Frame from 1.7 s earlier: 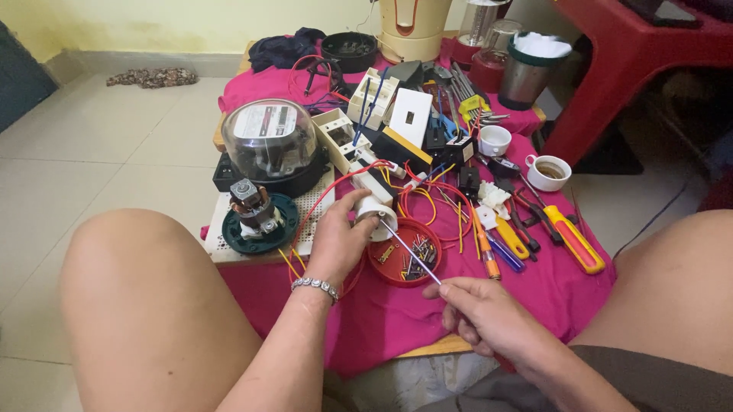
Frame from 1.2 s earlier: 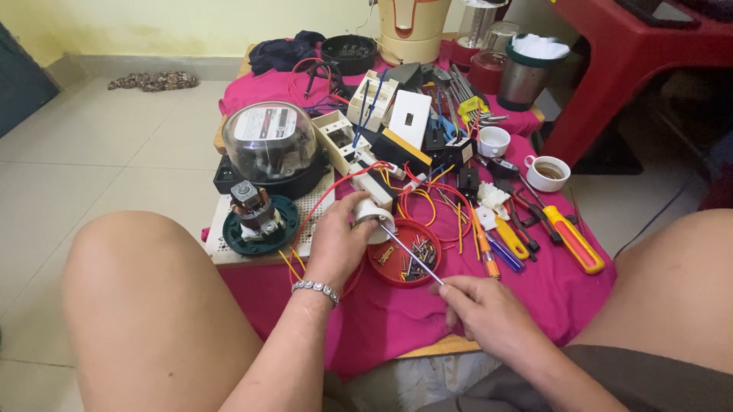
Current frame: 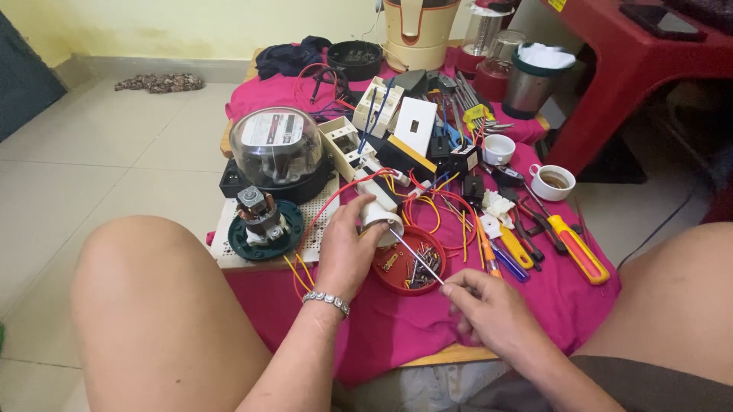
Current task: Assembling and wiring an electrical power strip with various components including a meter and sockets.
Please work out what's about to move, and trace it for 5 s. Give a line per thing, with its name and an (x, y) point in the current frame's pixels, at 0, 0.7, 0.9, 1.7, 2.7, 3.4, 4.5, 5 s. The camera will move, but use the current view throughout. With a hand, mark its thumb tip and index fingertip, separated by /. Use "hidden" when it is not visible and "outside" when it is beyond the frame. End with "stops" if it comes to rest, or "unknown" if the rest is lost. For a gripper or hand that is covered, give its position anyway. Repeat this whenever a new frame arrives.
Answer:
white round lamp holder: (384, 223) (386, 227) (387, 226) (389, 227) (392, 225) (395, 227) (403, 230) (412, 245)
long red-handled screwdriver: (446, 286) (447, 287) (449, 288) (451, 288) (452, 289) (452, 290) (470, 288) (458, 296)
left hand: (385, 228)/(372, 198) (387, 232)/(380, 201) (389, 231)/(380, 201) (388, 235)/(383, 203) (392, 236)/(389, 203) (394, 237)/(391, 206) (404, 222)/(392, 202) (413, 238)/(403, 216)
right hand: (449, 292)/(445, 301) (453, 289)/(442, 305) (449, 293)/(445, 301) (454, 289)/(443, 291) (451, 291)/(442, 292) (449, 291)/(441, 291) (447, 230)/(438, 245) (426, 229)/(421, 261)

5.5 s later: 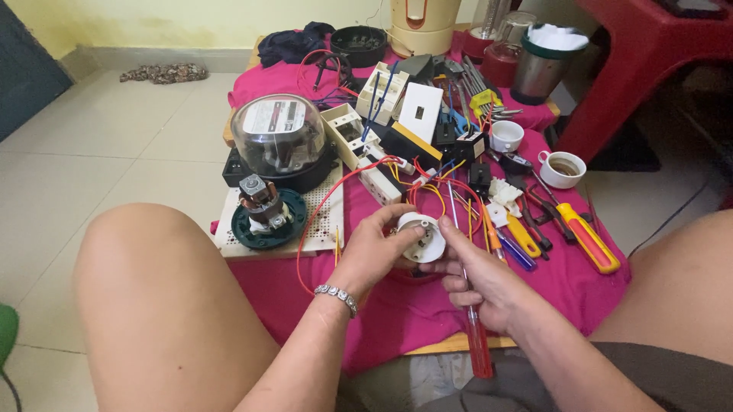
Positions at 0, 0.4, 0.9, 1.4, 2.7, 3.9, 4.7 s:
white round lamp holder: (421, 238) (424, 240) (426, 241) (428, 242) (432, 241) (434, 242) (450, 233)
long red-handled screwdriver: (467, 286) (465, 287) (466, 284) (467, 286) (470, 284) (472, 284) (483, 277)
pair of yellow wires: (338, 248) (338, 248) (338, 248) (398, 233) (408, 234) (406, 232) (370, 199)
left hand: (425, 233)/(414, 209) (425, 238)/(416, 213) (425, 241)/(417, 215) (421, 241)/(409, 220) (422, 244)/(417, 223) (420, 244)/(421, 222) (376, 207)/(378, 207)
right hand: (438, 211)/(431, 253) (437, 211)/(437, 256) (436, 210)/(441, 251) (446, 221)/(427, 251) (442, 209)/(434, 251) (443, 212)/(442, 251) (465, 200)/(456, 243)

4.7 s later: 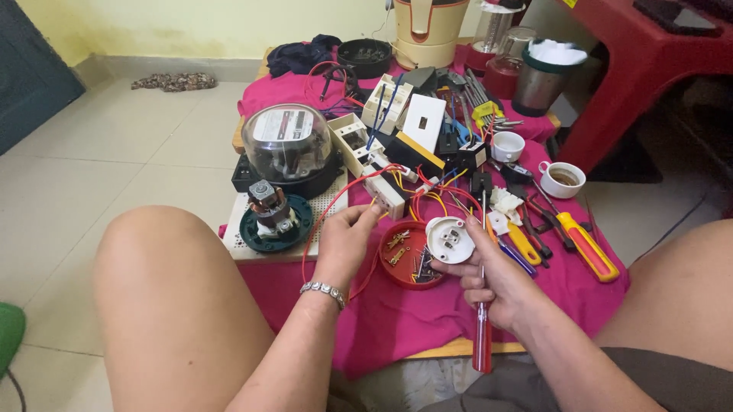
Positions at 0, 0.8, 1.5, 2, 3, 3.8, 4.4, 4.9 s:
white round lamp holder: (450, 239) (450, 238) (451, 239) (449, 239) (449, 239) (441, 228) (437, 238) (430, 241)
pair of yellow wires: (373, 205) (363, 290) (375, 307) (346, 253) (354, 240) (311, 265) stops
left hand: (379, 213)/(381, 213) (352, 218)/(348, 198) (351, 268)/(343, 268) (310, 215)/(308, 209) (355, 246)/(348, 246) (417, 239)/(406, 218) (423, 252)/(423, 249) (429, 237)/(417, 224)
right hand: (465, 207)/(457, 249) (470, 207)/(465, 250) (469, 208)/(473, 252) (468, 207)/(470, 251) (467, 207)/(467, 251) (461, 220)/(438, 247) (449, 227)/(452, 244) (441, 244)/(443, 240)

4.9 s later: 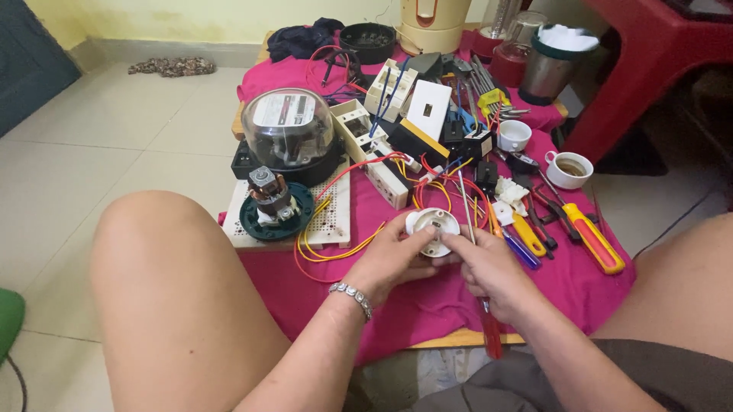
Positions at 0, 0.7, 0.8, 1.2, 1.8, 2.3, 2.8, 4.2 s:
white round lamp holder: (433, 231) (423, 202) (418, 199) (390, 180) (369, 192) (369, 201) stops
long red-handled screwdriver: (478, 270) (465, 278) (464, 277) (456, 269) (481, 265) (464, 266) (463, 269) (458, 273)
left hand: (432, 227)/(420, 214) (415, 195)/(423, 206) (408, 191)/(419, 203) (385, 170)/(397, 184) (367, 198)/(363, 187) (369, 200)/(355, 192) (368, 206)/(349, 190) (368, 208)/(356, 189)
right hand: (445, 234)/(446, 231) (446, 249)/(439, 249) (438, 258)/(435, 248) (442, 277)/(435, 245) (480, 277)/(468, 253) (470, 285)/(456, 258) (470, 285)/(457, 263) (458, 289)/(460, 273)

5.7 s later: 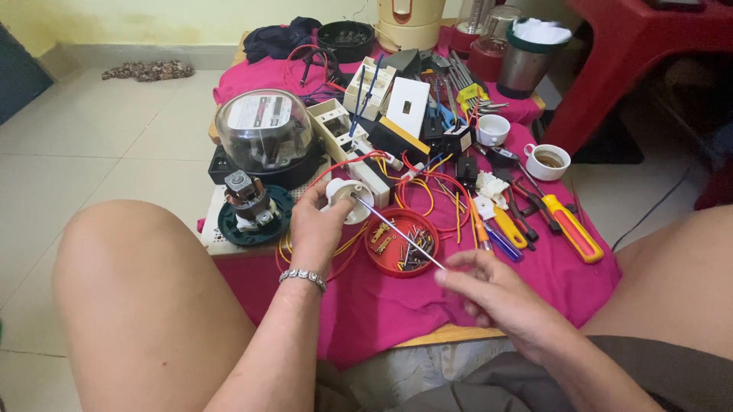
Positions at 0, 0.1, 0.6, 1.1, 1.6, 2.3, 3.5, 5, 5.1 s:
left hand: (348, 204)/(335, 187) (347, 204)/(335, 187) (346, 205)/(332, 187) (346, 204)/(334, 186) (346, 203)/(335, 185) (349, 200)/(338, 182) (335, 191)/(329, 177) stops
right hand: (444, 275)/(446, 269) (448, 282)/(451, 277) (448, 278)/(451, 281) (448, 274)/(447, 279) (449, 274)/(449, 275) (452, 261)/(442, 286) (446, 271)/(430, 264) (438, 279)/(434, 276) (438, 281)/(439, 278)

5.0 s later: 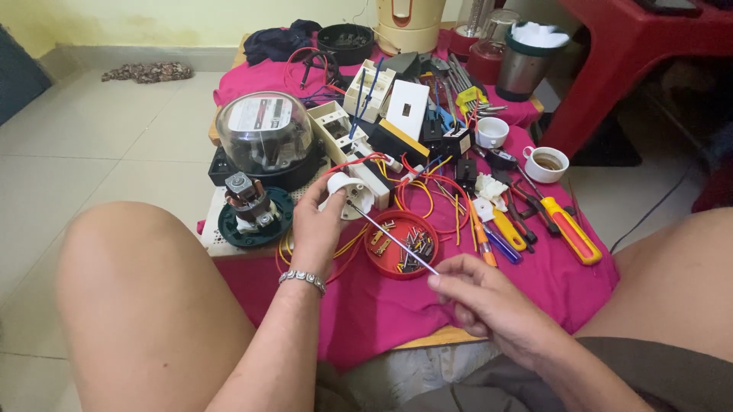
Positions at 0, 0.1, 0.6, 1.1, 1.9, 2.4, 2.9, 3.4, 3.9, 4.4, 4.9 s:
right hand: (439, 281)/(435, 278) (438, 283)/(439, 280) (436, 283)/(439, 279) (438, 285)/(442, 273) (449, 267)/(434, 294) (450, 265)/(437, 294) (449, 268)/(440, 294) (446, 274)/(440, 292) (444, 278)/(439, 283) (438, 282)/(429, 270) (456, 270)/(426, 274)

